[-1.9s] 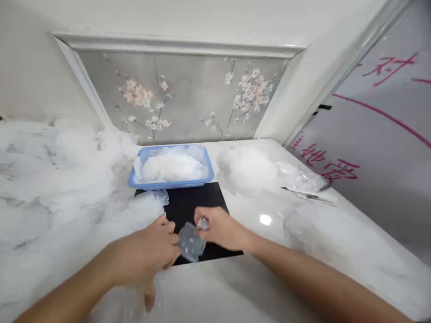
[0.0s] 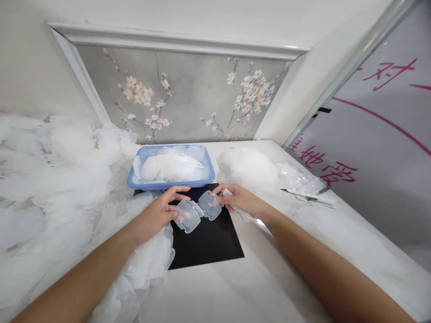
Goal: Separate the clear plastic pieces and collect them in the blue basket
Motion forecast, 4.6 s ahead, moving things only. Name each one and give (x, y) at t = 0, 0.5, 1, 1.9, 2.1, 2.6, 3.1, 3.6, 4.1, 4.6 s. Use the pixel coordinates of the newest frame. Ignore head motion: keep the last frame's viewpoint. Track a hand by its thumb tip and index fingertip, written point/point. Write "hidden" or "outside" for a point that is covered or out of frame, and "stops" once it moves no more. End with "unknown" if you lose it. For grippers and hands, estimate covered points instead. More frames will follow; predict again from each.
stack of clear plastic pieces: (236, 206) (231, 219) (223, 222) (227, 218) (223, 223) (222, 224) (230, 211) (233, 211) (238, 211) (240, 207)
bunch of clear plastic pieces: hidden hidden hidden (168, 240) (179, 227) (183, 234) (181, 233) (180, 233) (180, 231) (180, 228)
left hand: (182, 215)/(190, 191) (185, 213)/(190, 193) (185, 214)/(192, 193) (177, 230)/(172, 225) (187, 207)/(179, 204) (192, 220)/(195, 205) (195, 215)/(196, 208) (191, 213)/(198, 203) (191, 209)/(195, 202) (189, 208)/(194, 201)
right hand: (215, 202)/(213, 197) (210, 188)/(206, 200) (199, 199)/(200, 206) (209, 192)/(212, 202) (204, 204)/(218, 206) (201, 205)/(204, 207) (213, 189)/(216, 192) (216, 186)/(219, 193) (217, 186)/(219, 195) (221, 181)/(217, 187)

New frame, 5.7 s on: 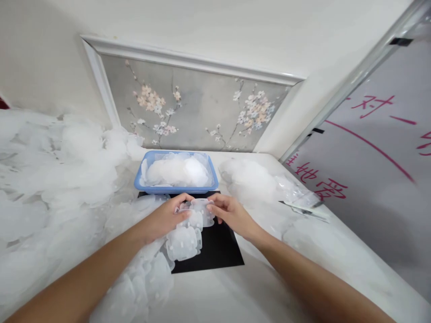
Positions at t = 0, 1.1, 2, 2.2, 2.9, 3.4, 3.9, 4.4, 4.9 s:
stack of clear plastic pieces: hidden hidden (247, 224) (242, 232) (251, 224) (248, 226) (238, 235) (228, 245) (232, 234)
bunch of clear plastic pieces: (185, 236) (186, 235) (187, 235) (187, 236) (185, 238) (188, 229) (188, 220) (190, 218) (189, 216)
left hand: (197, 213)/(197, 207) (192, 211)/(191, 210) (196, 214)/(199, 194) (196, 216)/(199, 194) (195, 232)/(202, 199) (198, 217)/(198, 195) (197, 205)/(193, 191) (199, 203)/(195, 191) (199, 202)/(195, 196)
right hand: (206, 204)/(207, 206) (235, 189)/(227, 196) (224, 203)/(217, 200) (214, 208)/(209, 210) (225, 200)/(224, 205) (223, 201)/(227, 209) (223, 209)/(220, 199) (203, 229)/(213, 221) (212, 212)/(212, 214)

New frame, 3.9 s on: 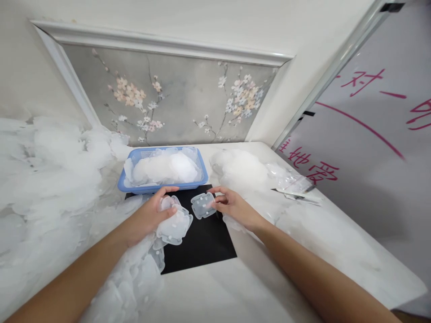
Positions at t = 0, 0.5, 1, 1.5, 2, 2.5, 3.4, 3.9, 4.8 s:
stack of clear plastic pieces: (225, 232) (214, 244) (218, 232) (227, 220) (225, 220) (225, 242) (234, 228) (235, 226) (234, 219)
bunch of clear plastic pieces: (174, 222) (175, 220) (173, 217) (176, 217) (177, 218) (175, 214) (173, 213) (176, 214) (181, 216)
left hand: (181, 205)/(179, 190) (183, 204)/(181, 190) (182, 202)/(180, 196) (182, 204)/(181, 198) (182, 206)/(182, 197) (182, 205)/(181, 193) (183, 202)/(181, 205) (175, 212)/(179, 193) (181, 202)/(183, 197)
right hand: (210, 206)/(208, 195) (188, 230)/(200, 220) (196, 212)/(199, 212) (216, 201)/(218, 204) (219, 188)/(222, 202) (195, 209)/(203, 213) (208, 203)/(216, 205) (210, 199)/(214, 197) (219, 195)/(219, 199)

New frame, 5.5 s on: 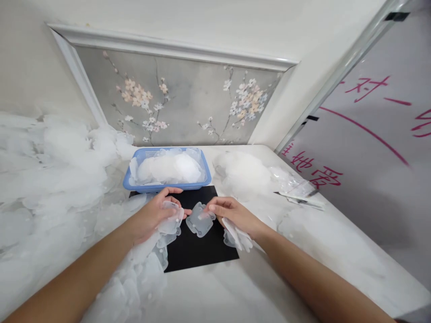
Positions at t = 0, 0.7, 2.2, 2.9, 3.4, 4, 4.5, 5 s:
stack of clear plastic pieces: (236, 235) (237, 225) (236, 228) (237, 227) (239, 222) (235, 234) (223, 246) (231, 237)
clear plastic piece: hidden hidden hidden hidden (188, 217) (191, 216) (187, 221) (198, 213)
left hand: (185, 210)/(182, 192) (178, 213)/(185, 192) (167, 238)/(179, 221) (169, 223)/(177, 224) (189, 204)/(186, 204) (188, 211)/(192, 203) (194, 218)/(192, 210) (183, 191)/(189, 203)
right hand: (207, 206)/(207, 214) (214, 198)/(212, 203) (212, 202)/(217, 203) (213, 202)/(217, 203) (218, 197)/(216, 191) (208, 206)/(205, 208) (195, 218)/(199, 224) (208, 206)/(210, 214)

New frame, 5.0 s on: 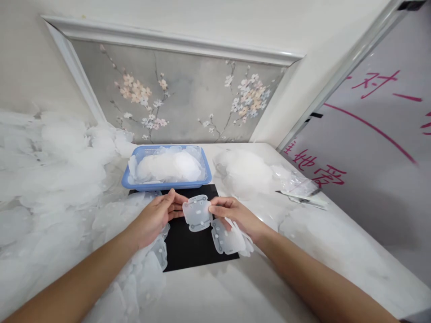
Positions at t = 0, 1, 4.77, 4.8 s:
blue plastic basket: (167, 168) (167, 168) outside outside
left hand: (182, 191)/(188, 202) (192, 217)/(192, 193) outside outside
right hand: (208, 206)/(209, 214) (208, 200)/(203, 201) outside outside

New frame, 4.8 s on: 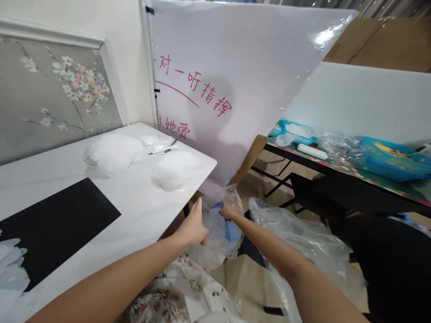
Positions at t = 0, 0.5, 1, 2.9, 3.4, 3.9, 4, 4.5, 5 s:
blue plastic basket: (230, 224) (222, 215) (225, 190) outside stops
clear plastic piece: hidden hidden hidden (30, 240) (39, 231) stops
left hand: (209, 232)/(200, 196) (204, 233)/(197, 197) (161, 228)/(155, 189) outside outside outside outside outside outside
right hand: (217, 210)/(220, 207) (233, 209)/(225, 202) (249, 168)/(242, 158) (37, 219)/(35, 228) (45, 212)/(43, 216) (52, 206)/(46, 217) stops

